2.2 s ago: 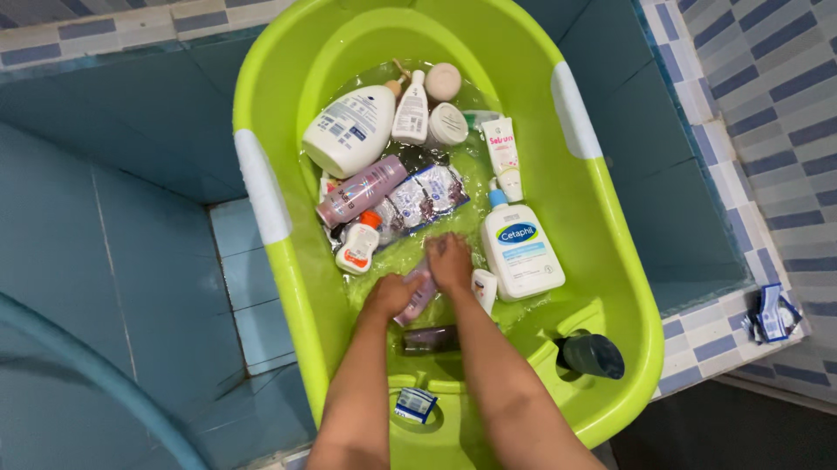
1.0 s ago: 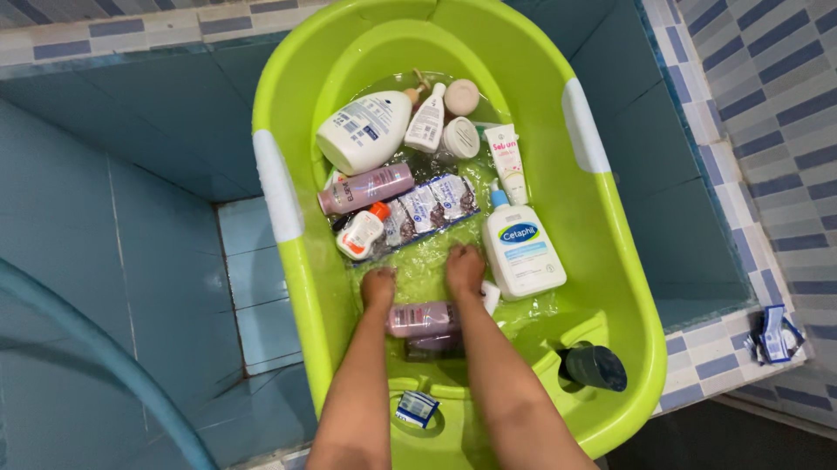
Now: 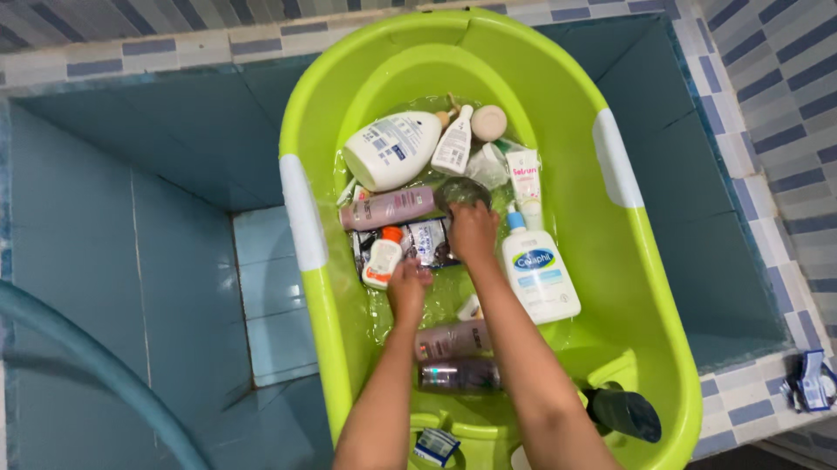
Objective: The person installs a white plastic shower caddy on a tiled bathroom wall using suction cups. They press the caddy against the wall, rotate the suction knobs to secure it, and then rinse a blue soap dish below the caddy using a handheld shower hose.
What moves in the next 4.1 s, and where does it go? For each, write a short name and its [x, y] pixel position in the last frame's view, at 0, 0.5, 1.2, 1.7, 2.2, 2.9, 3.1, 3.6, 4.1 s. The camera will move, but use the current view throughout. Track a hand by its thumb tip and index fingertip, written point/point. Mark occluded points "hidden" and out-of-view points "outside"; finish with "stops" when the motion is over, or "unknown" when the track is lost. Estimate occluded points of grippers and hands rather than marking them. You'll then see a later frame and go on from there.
dark round jar: [462, 198] [437, 285] [429, 310] [426, 286] [468, 325] stops
left hand: [415, 261]/[420, 260] [423, 260]/[433, 263] [406, 281]/[410, 292] [397, 275]/[407, 287] [418, 313]/[410, 313] [344, 438]/[348, 424] outside unknown
right hand: [456, 217]/[451, 206] [424, 324]/[427, 290] [431, 343]/[433, 330] [433, 302]/[432, 284] [431, 306]/[438, 311] [342, 319]/[342, 332] [270, 362]/[269, 385] unknown

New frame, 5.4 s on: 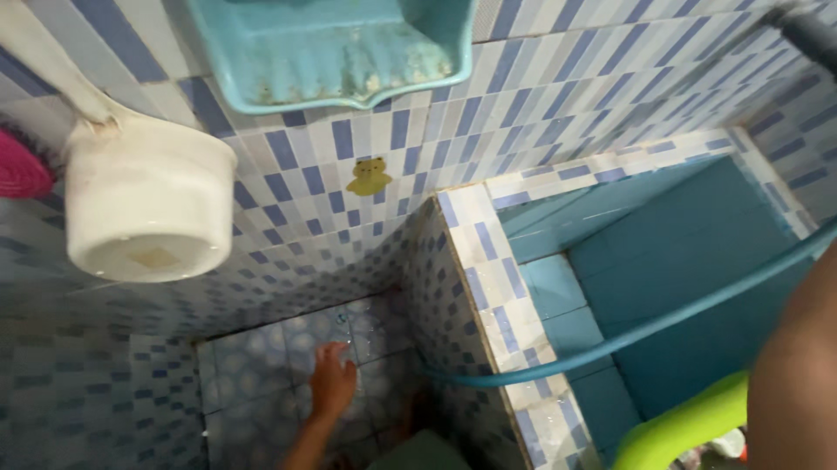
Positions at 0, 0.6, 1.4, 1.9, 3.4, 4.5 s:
blue rubber hose: [641, 334] [634, 316] [756, 386] outside [791, 435] [805, 423]
left hand: [348, 359]/[345, 343] [345, 397]/[344, 391] [342, 332]/[349, 335] [290, 168]/[254, 104] [369, 70]/[387, 49] [366, 83]/[375, 45]

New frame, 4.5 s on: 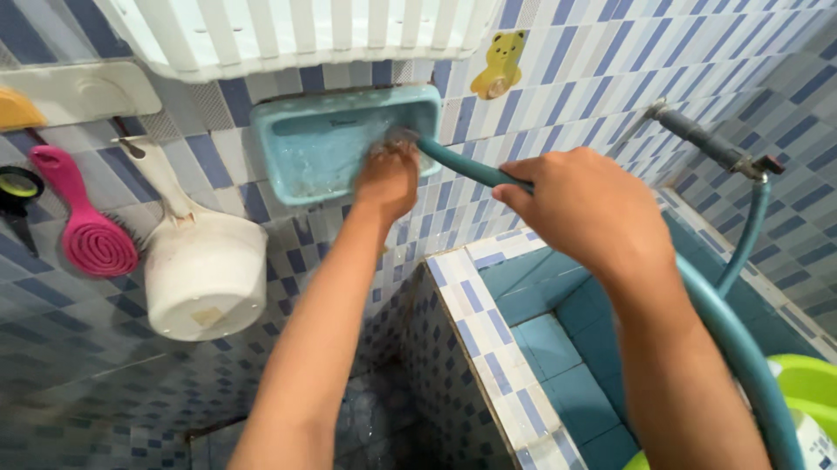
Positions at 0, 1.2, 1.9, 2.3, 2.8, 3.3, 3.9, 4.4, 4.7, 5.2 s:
blue rubber hose: [726, 326] [763, 338] [691, 319] [666, 314] [669, 326] [621, 325] [619, 330] [711, 314] [704, 328] [683, 319]
left hand: [402, 173]/[407, 148] [459, 128]/[458, 69] [344, 185]/[340, 160] [383, 177]/[379, 155] [447, 134]/[423, 98] [387, 168]/[357, 131] [354, 192]/[301, 163] [362, 185]/[363, 177] [354, 185]/[364, 174] [345, 187]/[358, 172]
right hand: [503, 195]/[507, 179] [570, 161]/[582, 145] [477, 194]/[484, 179] [492, 177]/[500, 165] [492, 170]/[497, 156] [426, 180]/[435, 169] [424, 201]/[429, 184] [483, 192]/[487, 180] [484, 194]/[488, 182] [469, 198]/[474, 189]

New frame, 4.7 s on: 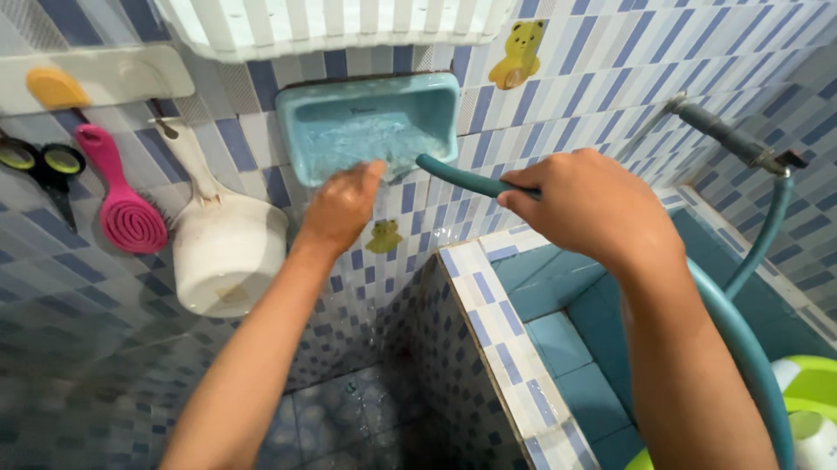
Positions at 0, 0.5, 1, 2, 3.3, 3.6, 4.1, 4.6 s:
blue rubber hose: [739, 342] [719, 336] [738, 336] [726, 323] [692, 381] [627, 428] [540, 438] [412, 420]
left hand: [368, 184]/[378, 172] [359, 186]/[372, 171] [350, 190]/[365, 175] [330, 181]/[329, 181] [409, 150]/[409, 125] [409, 227]/[414, 202] [340, 294]/[347, 301] [367, 327]/[372, 335]
right hand: [506, 197]/[509, 183] [490, 201]/[494, 190] [491, 202]/[495, 189] [475, 198]/[479, 186] [510, 227]/[513, 214] [478, 303]/[482, 291] [393, 362]/[399, 350] [347, 309]/[352, 314]

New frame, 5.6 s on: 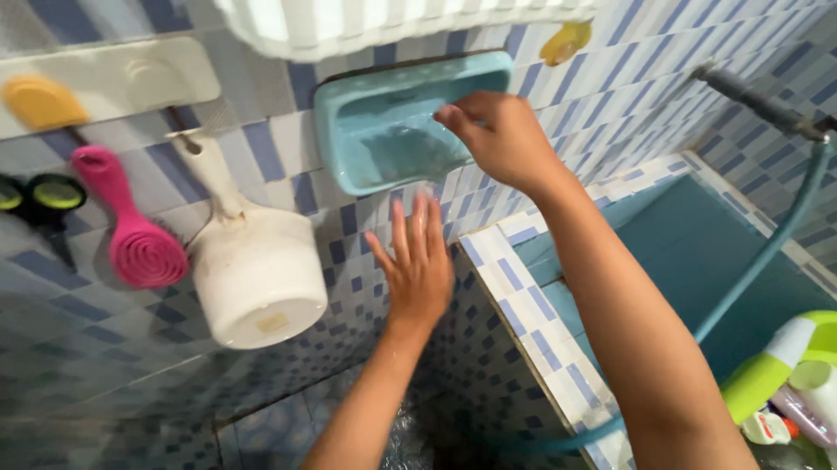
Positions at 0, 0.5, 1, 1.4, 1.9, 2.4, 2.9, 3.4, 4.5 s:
tap handle: [828, 125] [828, 125] [828, 113] outside hidden hidden hidden hidden hidden
left hand: [438, 241]/[429, 209] [622, 185]/[625, 159] [766, 160]/[789, 119] [710, 167]/[728, 127] [396, 197]/[391, 176] [372, 222]/[383, 205] [365, 229]/[376, 217] [383, 214]/[366, 182] [375, 231]/[367, 196]
right hand: [442, 112]/[457, 121] [658, 130]/[640, 133] [811, 111]/[826, 107] [799, 107]/[823, 104] [461, 186]/[452, 173] [442, 193]/[416, 195] [445, 212]/[418, 212] [416, 196]/[403, 163] [411, 209]/[450, 177]

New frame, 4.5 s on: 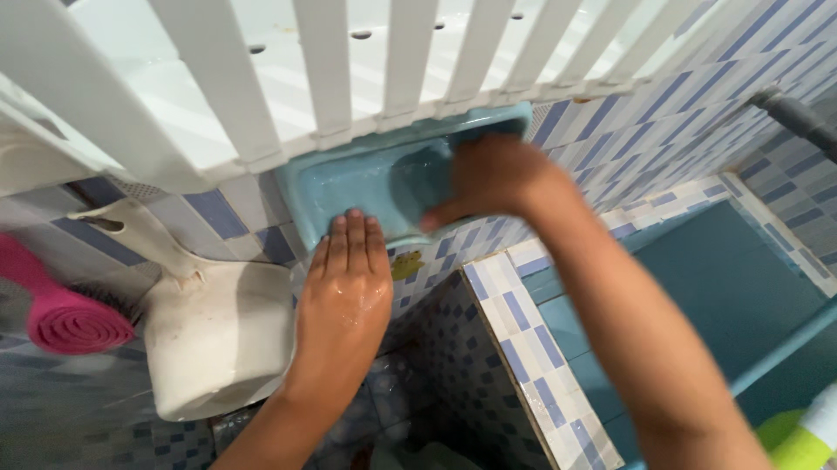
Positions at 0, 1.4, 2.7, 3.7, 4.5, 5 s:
left hand: [372, 264]/[367, 221] [345, 269]/[344, 229] [356, 279]/[318, 219] [423, 252]/[429, 222] [420, 240]/[431, 222] [436, 238]/[446, 212]
right hand: [417, 238]/[467, 202] [399, 227]/[439, 193] [356, 257]/[353, 183] [477, 245]/[461, 217] [496, 226]/[487, 202] [492, 226]/[479, 200]

